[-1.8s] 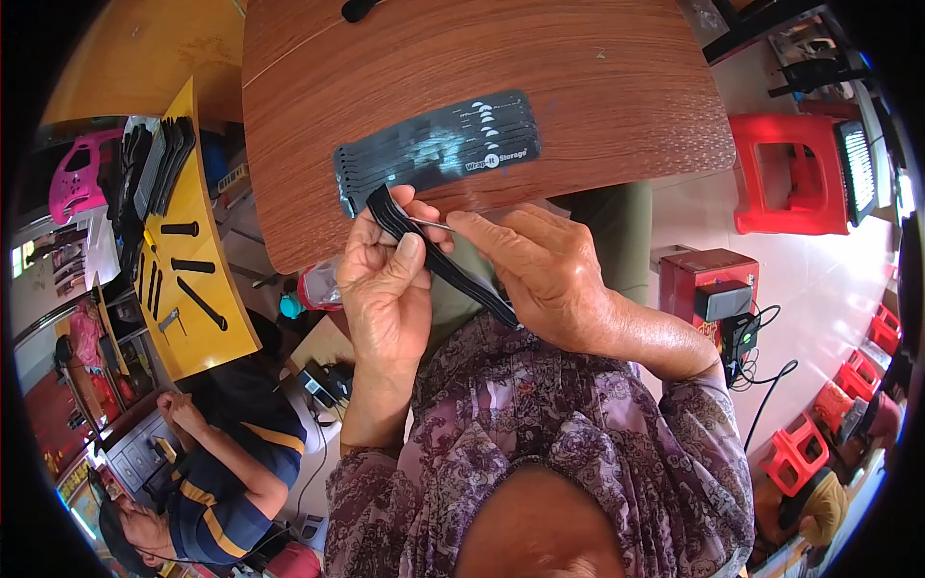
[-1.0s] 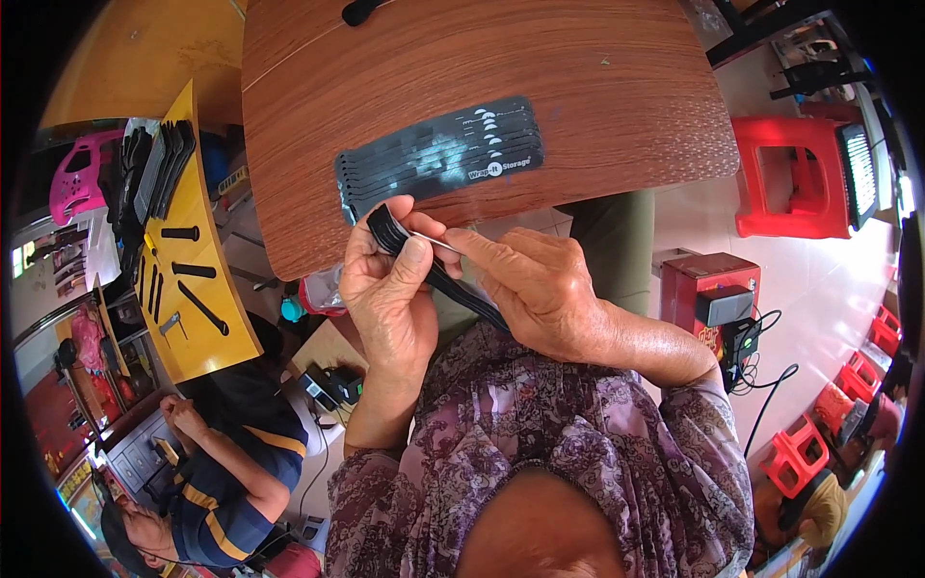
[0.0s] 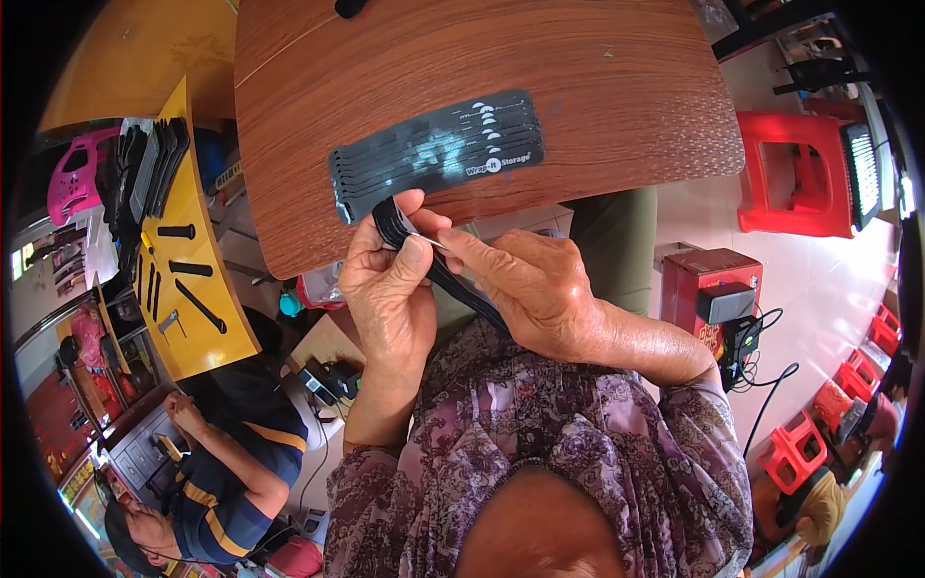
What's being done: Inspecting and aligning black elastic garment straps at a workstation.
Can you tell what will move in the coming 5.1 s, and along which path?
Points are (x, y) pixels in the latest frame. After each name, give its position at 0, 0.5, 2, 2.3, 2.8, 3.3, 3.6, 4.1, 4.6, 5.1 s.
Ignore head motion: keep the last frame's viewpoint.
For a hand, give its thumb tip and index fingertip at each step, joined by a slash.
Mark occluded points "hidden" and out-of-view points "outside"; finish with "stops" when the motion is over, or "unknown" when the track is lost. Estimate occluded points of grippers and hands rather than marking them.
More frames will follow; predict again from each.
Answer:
small blue-handled screwdriver: (439, 244) (438, 240) (454, 258) (454, 258) (452, 262) (445, 263) (450, 267) (447, 270) (450, 271) (460, 264)
stacked bundle of black straps: (444, 277) (443, 274) (438, 281) (440, 279) (439, 282) (433, 277) (434, 282) (428, 287) (427, 295) (446, 299)
left hand: (422, 238)/(411, 196) (424, 232)/(406, 201) (428, 241)/(412, 204) (416, 239)/(428, 199) (419, 229)/(417, 187) (398, 229)/(421, 191) (409, 234)/(422, 195) (408, 245)/(415, 208) (395, 246)/(396, 205) (421, 240)/(405, 195)
right hand: (482, 273)/(452, 228) (487, 281)/(453, 222) (458, 273)/(426, 222) (457, 269)/(428, 224) (464, 274)/(427, 227) (453, 272)/(421, 229) (459, 279)/(427, 235) (453, 278)/(422, 242) (454, 282)/(425, 239) (466, 282)/(444, 218)

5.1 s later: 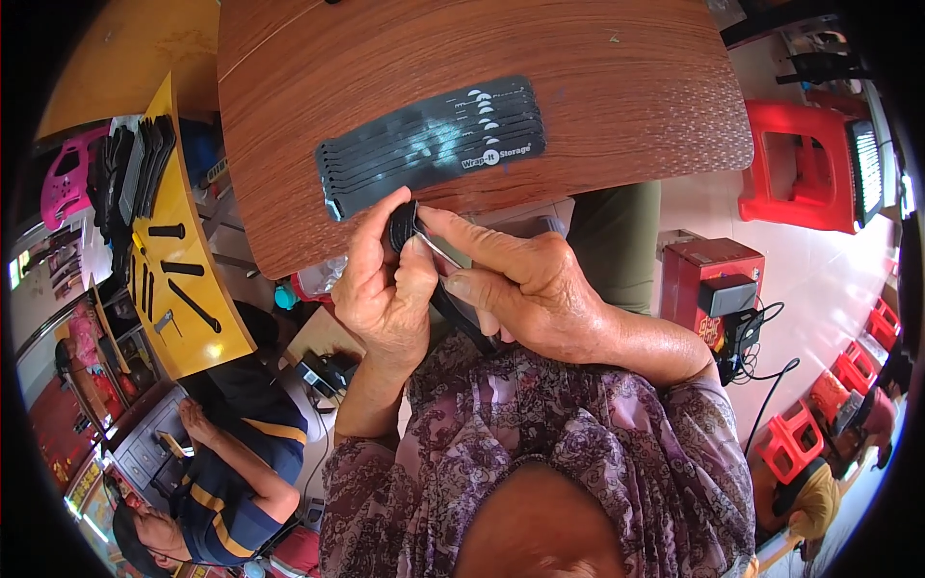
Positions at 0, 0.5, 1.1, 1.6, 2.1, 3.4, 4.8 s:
small blue-handled screwdriver: (457, 266) (461, 260) (457, 268) (467, 263) (457, 264) (463, 271) outside
stacked bundle of black straps: (442, 302) (455, 310) (409, 245) (417, 236) (445, 288) (445, 276) (444, 256)
left hand: (415, 240)/(397, 192) (408, 235)/(396, 194) (424, 251)/(392, 202) (435, 243)/(409, 202) (423, 256)/(396, 209) (417, 266)/(410, 215) (383, 202)/(370, 160)
right hand: (463, 284)/(439, 216) (469, 279)/(441, 215) (465, 283)/(434, 222) (472, 276)/(437, 218) (465, 280)/(432, 226) (470, 282)/(440, 236) (405, 74)/(427, 69)

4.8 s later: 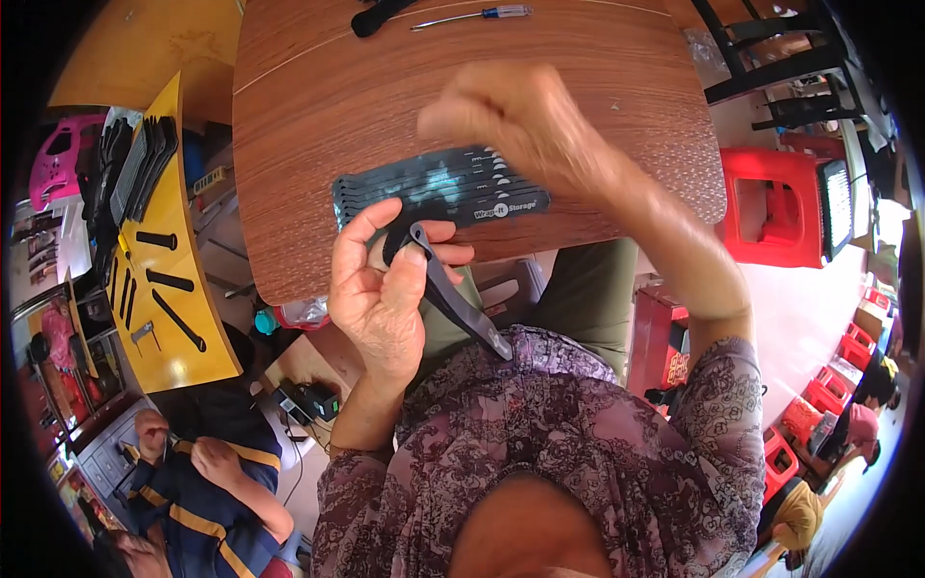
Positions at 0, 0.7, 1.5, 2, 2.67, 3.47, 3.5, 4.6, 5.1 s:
stacked bundle of black straps: (447, 296) (445, 307) (464, 295) (298, 32) (448, 49) stops
single black logo strap: hidden (460, 281) (478, 276) (734, 150) (658, 127) (618, 283) (623, 297) (405, 321) (379, 285)
left hand: (413, 246)/(399, 204) (386, 277)/(379, 233) (423, 231)/(404, 193) (202, 57)/(209, 55) (389, 36)/(378, 19) (592, 287)/(590, 269) (591, 297)/(589, 278) (388, 336)/(381, 319) (371, 296)/(357, 278)
right hand: (438, 126)/(455, 122) (494, 265)/(498, 281) (510, 294)/(492, 300) (787, 223)/(774, 233) (707, 160)/(691, 161) (609, 308)/(646, 263) (607, 314)/(645, 258) (416, 281)/(390, 243) (422, 278)/(397, 250)

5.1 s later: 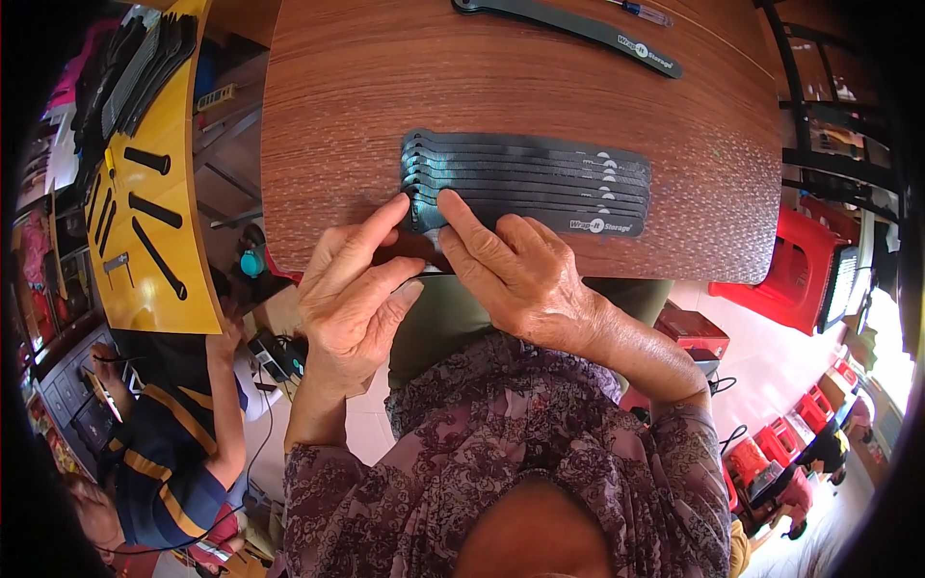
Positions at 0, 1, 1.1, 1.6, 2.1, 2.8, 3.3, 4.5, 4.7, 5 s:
single black logo strap: (441, 275) (439, 273) (439, 273) (441, 269) (441, 260) (440, 255) (464, 263) (523, 265) (522, 261) (520, 243)
left hand: (428, 286)/(413, 261) (423, 283)/(413, 258) (425, 283)/(415, 258) (425, 277)/(417, 254) (437, 254)/(421, 231) (441, 248)/(422, 227) (431, 262)/(411, 241) (411, 255)/(405, 243) (413, 251)/(408, 238) (401, 237)/(397, 223)
right hand: (482, 270)/(464, 235) (478, 267)/(458, 226) (476, 265)/(457, 223) (480, 261)/(453, 218) (480, 261)/(454, 217) (475, 267)/(457, 219) (474, 293)/(470, 227) (626, 277)/(628, 256) (628, 272)/(628, 259) (625, 265)/(628, 248)

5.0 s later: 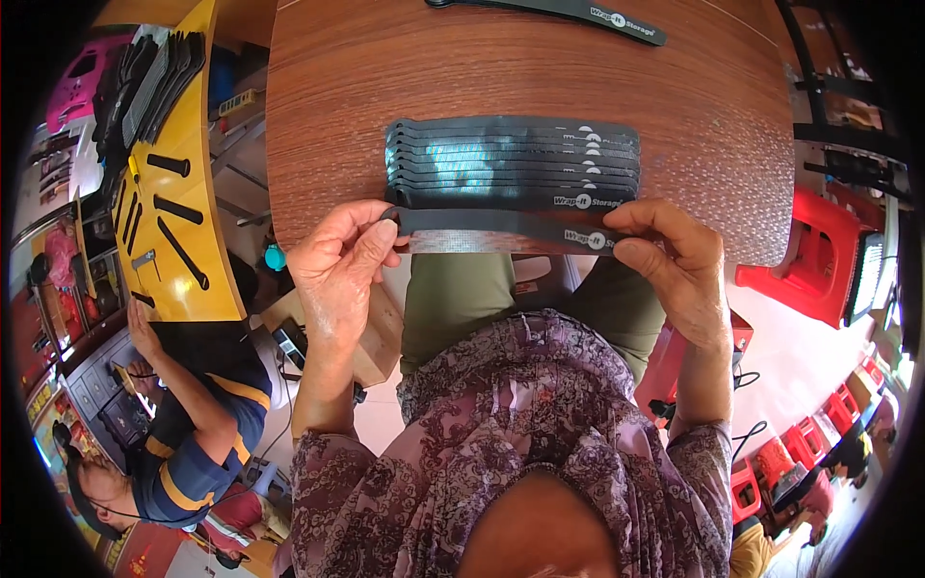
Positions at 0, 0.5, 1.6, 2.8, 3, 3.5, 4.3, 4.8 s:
single black logo strap: (503, 223) (508, 217) (511, 212) stops
right hand: (617, 243)/(620, 225) (622, 235)/(626, 215) (628, 213)/(631, 206) stops

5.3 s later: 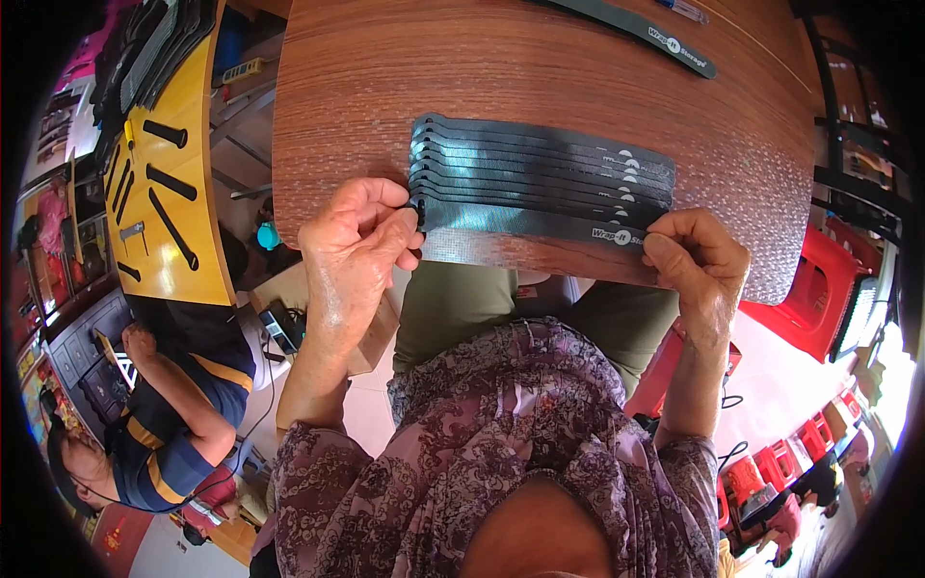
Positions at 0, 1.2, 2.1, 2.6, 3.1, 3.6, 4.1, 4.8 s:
left hand: (412, 212)/(406, 197) (411, 213)/(405, 196) (408, 216)/(397, 192) (401, 208)/(389, 183) stops
right hand: (655, 239)/(656, 237) (651, 242)/(653, 241) (650, 246)/(652, 241) (644, 246)/(648, 240) (644, 242)/(646, 234) (649, 242)/(654, 233) (643, 237)/(656, 217) (642, 237)/(656, 221)

